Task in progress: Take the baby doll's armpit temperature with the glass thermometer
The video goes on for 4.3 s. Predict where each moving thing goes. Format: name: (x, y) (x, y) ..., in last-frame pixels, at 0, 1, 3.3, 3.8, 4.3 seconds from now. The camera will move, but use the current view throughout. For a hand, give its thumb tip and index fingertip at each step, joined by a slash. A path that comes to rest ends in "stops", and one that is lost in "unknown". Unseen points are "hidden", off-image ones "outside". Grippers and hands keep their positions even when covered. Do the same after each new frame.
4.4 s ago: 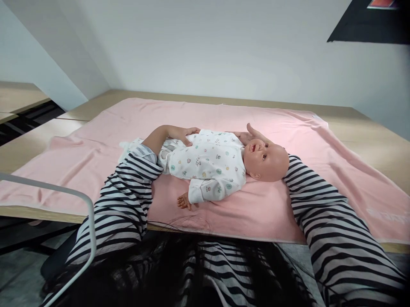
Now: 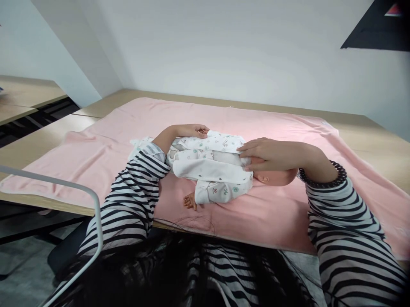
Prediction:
glass thermometer with blue end: hidden (237, 141) (237, 139) (241, 140) (256, 124)
right hand: (245, 169)/(239, 167) (242, 153)/(239, 138) (247, 141)/(245, 145) (247, 141)/(246, 143) (255, 121)/(260, 121)

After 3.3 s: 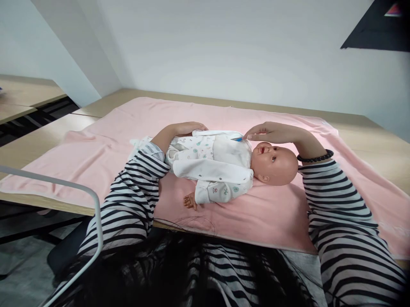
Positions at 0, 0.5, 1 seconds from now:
glass thermometer with blue end: (238, 139) (242, 140) (257, 124)
right hand: (247, 141)/(245, 145) (247, 140)/(246, 142) (255, 121)/(261, 121)

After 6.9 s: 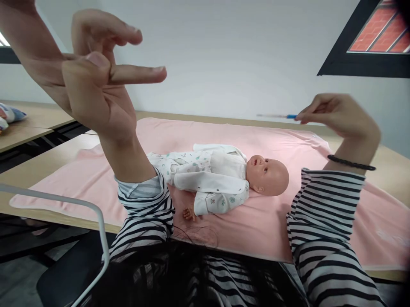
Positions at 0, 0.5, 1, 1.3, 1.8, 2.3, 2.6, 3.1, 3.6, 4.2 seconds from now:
left hand: (120, 75)/(174, 52) (215, 136)/(244, 136) (236, 149)/(252, 151) (241, 152)/(261, 151) (244, 157)/(267, 153) (248, 154)/(261, 151) (247, 156)/(272, 156) (252, 158)/(274, 156) (254, 158)/(278, 153) (262, 158)/(282, 153)
right hand: (294, 121)/(306, 118) (265, 159)/(268, 154) (267, 146)/(266, 126) (259, 144)/(255, 145) (261, 144)/(252, 145) (265, 147)/(256, 146) (265, 148)/(259, 150) (268, 151)/(258, 149) (265, 151)/(259, 151) (270, 150)/(257, 150)

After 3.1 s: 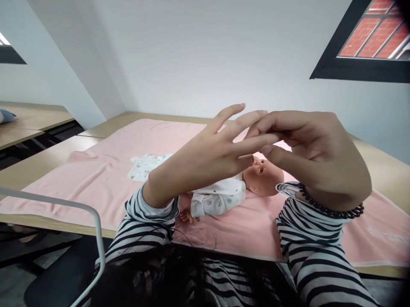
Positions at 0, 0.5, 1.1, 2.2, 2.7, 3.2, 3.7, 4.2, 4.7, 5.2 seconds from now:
left hand: (247, 160)/(269, 157) (249, 159)/(272, 154) (256, 159)/(276, 155) (263, 158)/(281, 153) (265, 160)/(283, 152) (264, 163)/(280, 152) (266, 168)/(280, 159) (268, 171)/(271, 159) (259, 164)/(262, 163) (212, 140)/(217, 138)
right hand: (262, 152)/(252, 151) (259, 153)/(253, 153) (264, 151)/(251, 152) (256, 160)/(263, 153) (257, 160)/(264, 153) (257, 166)/(267, 153) (261, 153)/(256, 156) (262, 165)/(262, 160) (252, 165)/(261, 159) (258, 132)/(252, 131)

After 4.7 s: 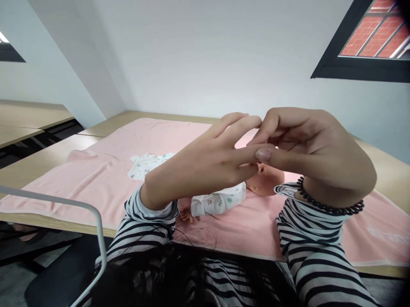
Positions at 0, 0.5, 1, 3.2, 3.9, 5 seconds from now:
white patterned baby onesie: (213, 195) (213, 195) (213, 195) (206, 182) (207, 183) (208, 177)
left hand: (261, 163)/(263, 162) (213, 139)/(218, 138) unknown
right hand: (254, 165)/(263, 158) (259, 131)/(253, 130) (246, 151)/(236, 150) (226, 169)/(214, 163) (230, 166)/(226, 162) (234, 164)/(235, 167)

